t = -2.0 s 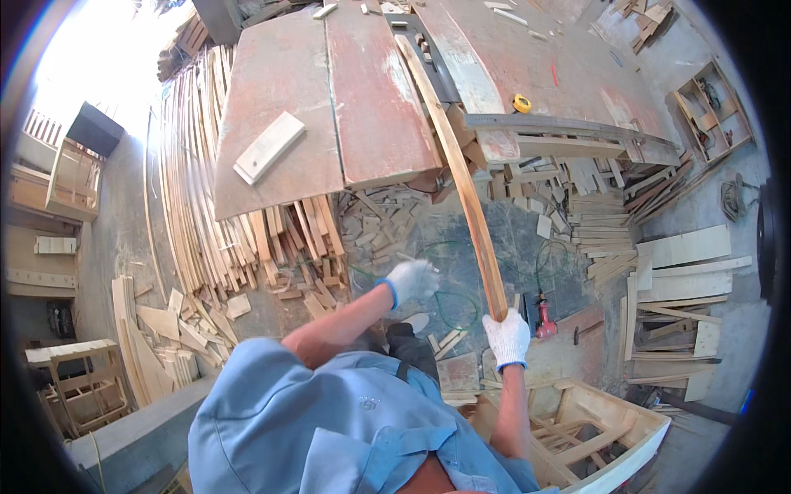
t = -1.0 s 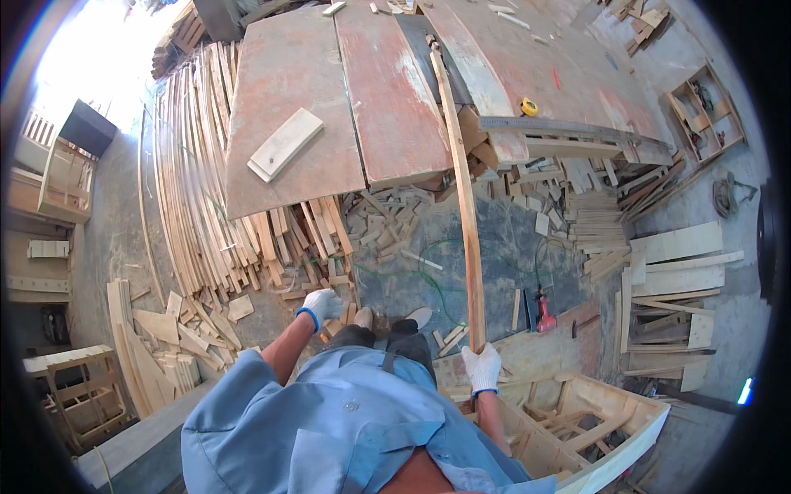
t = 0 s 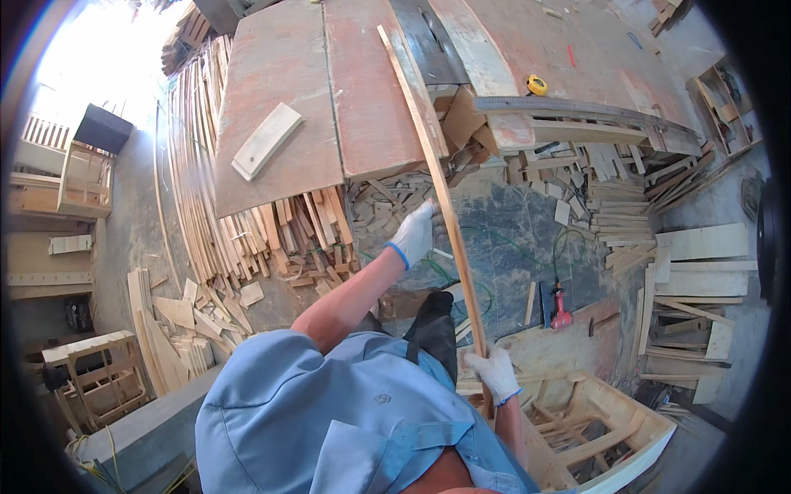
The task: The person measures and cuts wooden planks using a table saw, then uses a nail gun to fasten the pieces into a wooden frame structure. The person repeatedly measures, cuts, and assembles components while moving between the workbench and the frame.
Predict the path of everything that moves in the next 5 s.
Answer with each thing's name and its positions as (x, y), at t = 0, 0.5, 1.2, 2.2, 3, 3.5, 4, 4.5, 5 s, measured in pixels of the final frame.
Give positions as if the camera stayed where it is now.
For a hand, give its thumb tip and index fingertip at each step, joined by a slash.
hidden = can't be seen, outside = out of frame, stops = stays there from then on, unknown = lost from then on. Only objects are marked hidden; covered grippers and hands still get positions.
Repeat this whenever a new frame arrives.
long wooden plank: (447, 216) (498, 202) (507, 173) (534, 84) (499, 57) (497, 56) (496, 51) (525, 77) (546, 115)
left hand: (432, 201)/(447, 209) (482, 164)/(488, 172) (494, 149)/(501, 155) (498, 65)/(504, 73) (483, 49)/(487, 60) (481, 47)/(492, 57) (481, 42)/(491, 54) (423, 70)/(416, 75) (362, 53)/(358, 53)
right hand: (470, 357)/(475, 350) (551, 330)/(545, 328) (574, 302)/(576, 303) (619, 132)/(620, 124) (576, 60)/(572, 53) (573, 60)/(569, 53) (575, 59)/(570, 53) (606, 91)/(606, 94) (623, 146)/(624, 156)

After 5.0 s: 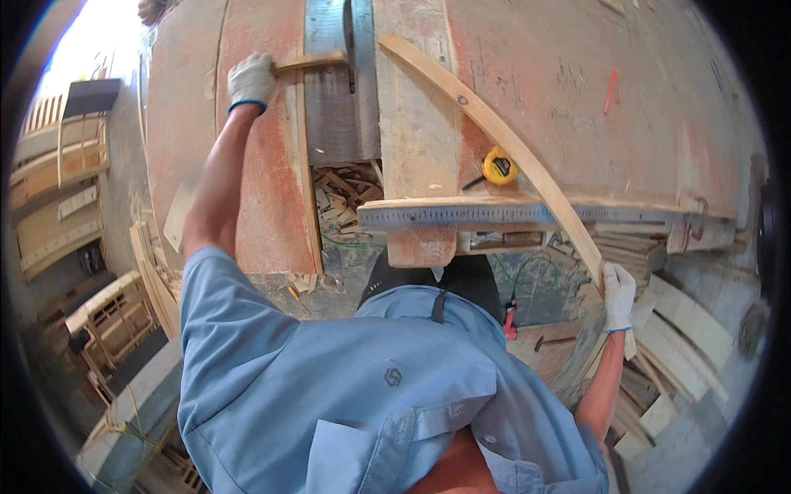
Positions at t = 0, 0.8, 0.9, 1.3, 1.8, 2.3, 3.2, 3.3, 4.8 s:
long wooden plank: (529, 167) (417, 210) (415, 214) (424, 217) (415, 226) (416, 217) (421, 213) (420, 209) (426, 192)
short wooden offcut: (307, 63) (199, 169) stops
left hand: (268, 69)/(266, 67) (416, 228)/(430, 227) (419, 226)/(430, 225) (385, 198)/(379, 203) (384, 156)/(385, 167) (388, 155)/(388, 168) (390, 148)/(394, 161) (388, 143)/(393, 157) (393, 111)/(398, 120)
right hand: (607, 265)/(604, 273) (466, 297)/(466, 283) (464, 300)/(463, 285) (466, 337)/(468, 340) (452, 334)/(457, 335) (455, 334)/(460, 336) (463, 329)/(465, 333) (462, 326)/(465, 331) (456, 311)/(465, 301)

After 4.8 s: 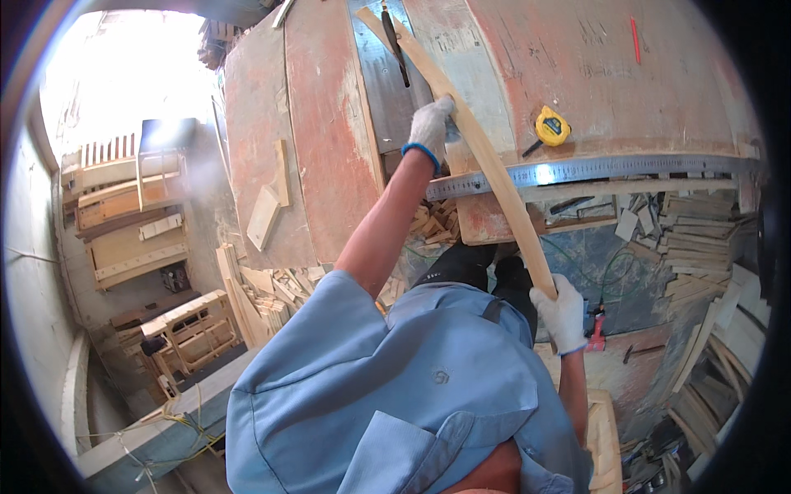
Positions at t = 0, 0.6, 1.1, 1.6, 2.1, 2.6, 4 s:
long wooden plank: (492, 167) (499, 93) (477, 71) (472, 57) (470, 49) (475, 43) (538, 46)
tapered wooden block: hidden (364, 30) (364, 30) (364, 30) (364, 30) (364, 30) (368, 2)
left hand: (449, 98)/(456, 108) (416, 123)/(416, 118) (380, 106)/(370, 91) (376, 90)/(368, 77) (372, 81)/(366, 71) (369, 76)/(365, 68) outside/(347, 5)
right hand: (537, 290)/(546, 280) (623, 114)/(612, 86) (539, 77)/(531, 52) (530, 61)/(525, 41) (527, 55)/(520, 33) (521, 49)/(516, 29) (511, 51)/(517, 29)

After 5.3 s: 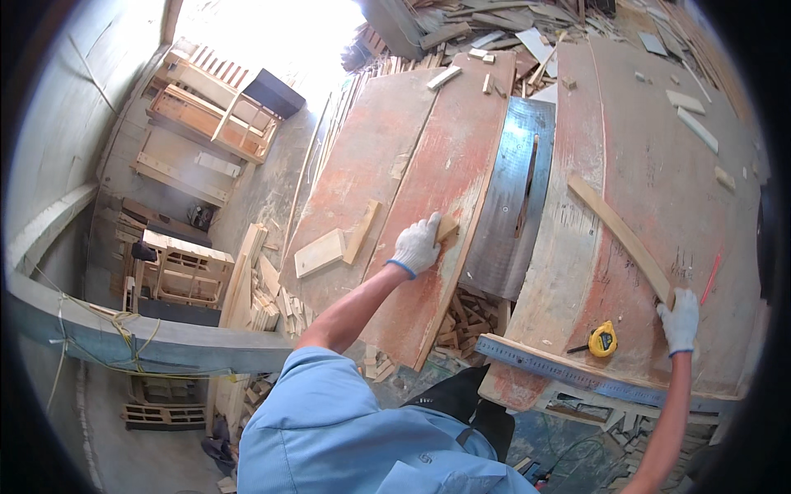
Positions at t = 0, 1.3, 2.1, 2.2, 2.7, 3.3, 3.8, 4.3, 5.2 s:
long wooden plank: (628, 240) (518, 319) (508, 313) (510, 314) (515, 299) (520, 282) (522, 280) (525, 274) (540, 250)
tapered wooden block: (445, 227) (405, 253) stops
left hand: (433, 241)/(431, 215) (510, 307)/(520, 307) (504, 321)/(514, 317) (505, 323)/(516, 319) (519, 306)/(526, 305) (518, 283)/(531, 293) (522, 280)/(531, 291) (522, 269)/(531, 279) (536, 241)/(545, 248)
right hand: (662, 307)/(675, 291) (534, 416)/(519, 417) (531, 403)/(500, 407) (535, 401)/(499, 407) (511, 399)/(537, 387) (506, 375)/(535, 365) (506, 371)/(537, 359) (513, 364)/(543, 350) (537, 333)/(563, 319)

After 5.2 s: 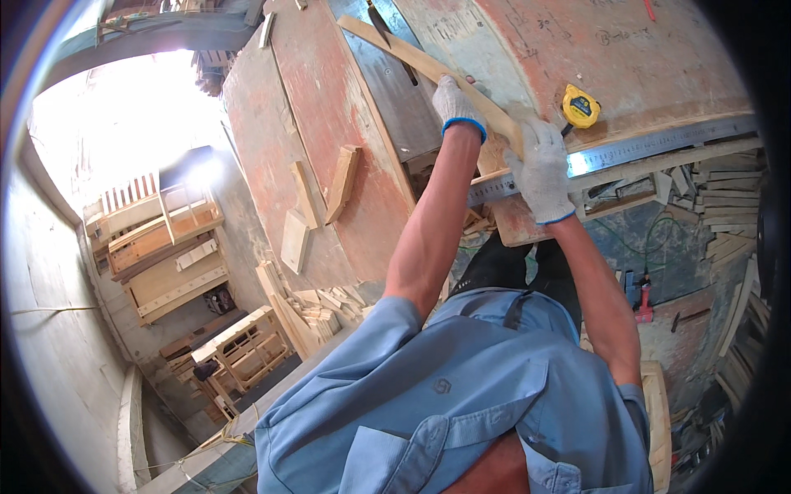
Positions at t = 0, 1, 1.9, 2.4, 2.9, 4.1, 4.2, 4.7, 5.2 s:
long wooden plank: (447, 79) (473, 85) (422, 87) (427, 64) (423, 66) (503, 102) (495, 123) (486, 134) (451, 132)
tapered wooden piece: hidden (367, 36) (325, 157) (294, 164) stops
tapered wooden piece: hidden hidden hidden hidden hidden (301, 170) (300, 176) (301, 154) (315, 132)
left hand: (441, 76)/(456, 75) (342, 40)/(341, 20) (302, 191)/(301, 182) (356, 126)/(348, 113) (379, 91)/(373, 77) (309, 178)/(294, 176) (312, 192)/(293, 188) (303, 179)/(290, 172) (324, 159)/(311, 152)
right hand: (511, 153)/(522, 122) (513, 153)/(530, 123) (510, 110)/(498, 131) (492, 59)/(481, 36) (487, 52)/(477, 34) (521, 118)/(520, 106) (514, 141)/(512, 131) (505, 155)/(504, 146) (474, 155)/(476, 161)

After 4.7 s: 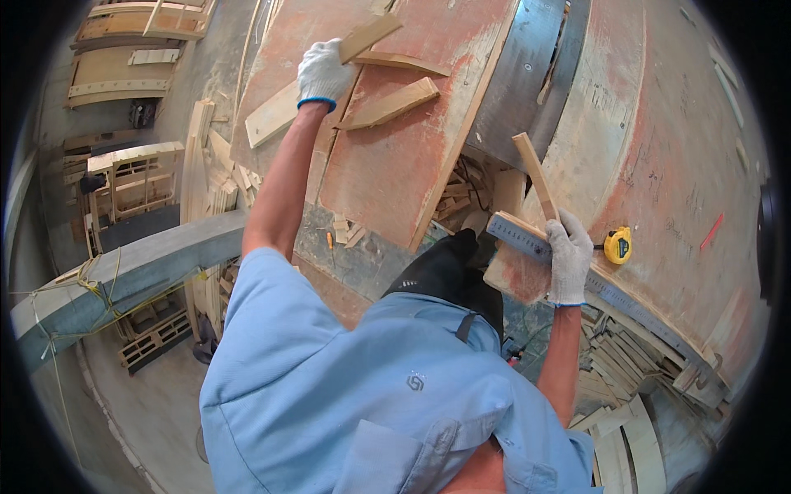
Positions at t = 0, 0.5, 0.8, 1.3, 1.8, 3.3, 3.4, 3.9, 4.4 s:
long wooden plank: (540, 185) (522, 158) (458, 125) (443, 101) (408, 109) (397, 321) (420, 314) (446, 351) (428, 399)
tapered wooden block: (392, 104) (392, 104) (392, 104) (422, 147) (426, 196) hidden hidden hidden hidden
tapered wooden block: (395, 111) (395, 111) (395, 111) (430, 152) (435, 198) hidden hidden hidden hidden
tapered wooden piece: (402, 62) (402, 62) (387, 103) (385, 157) (388, 249) hidden hidden hidden hidden
tapered wooden piece: (366, 38) (399, 33) (360, 76) (368, 133) (378, 158) hidden hidden hidden hidden
left hand: (344, 62)/(338, 44) (383, 62)/(375, 45) (373, 96)/(370, 99) (381, 142)/(387, 145) (403, 174)/(411, 164) (368, 339)/(390, 321) (393, 333)/(405, 318) (436, 363)/(440, 356) (430, 418)/(428, 416)
right hand: (552, 224)/(551, 212) (537, 204)/(527, 205) (468, 159)/(456, 161) (450, 134)/(444, 137) (426, 165)/(433, 157) (466, 313)/(466, 315) (444, 319)/(444, 321) (433, 362)/(440, 356) (442, 399)/(448, 394)

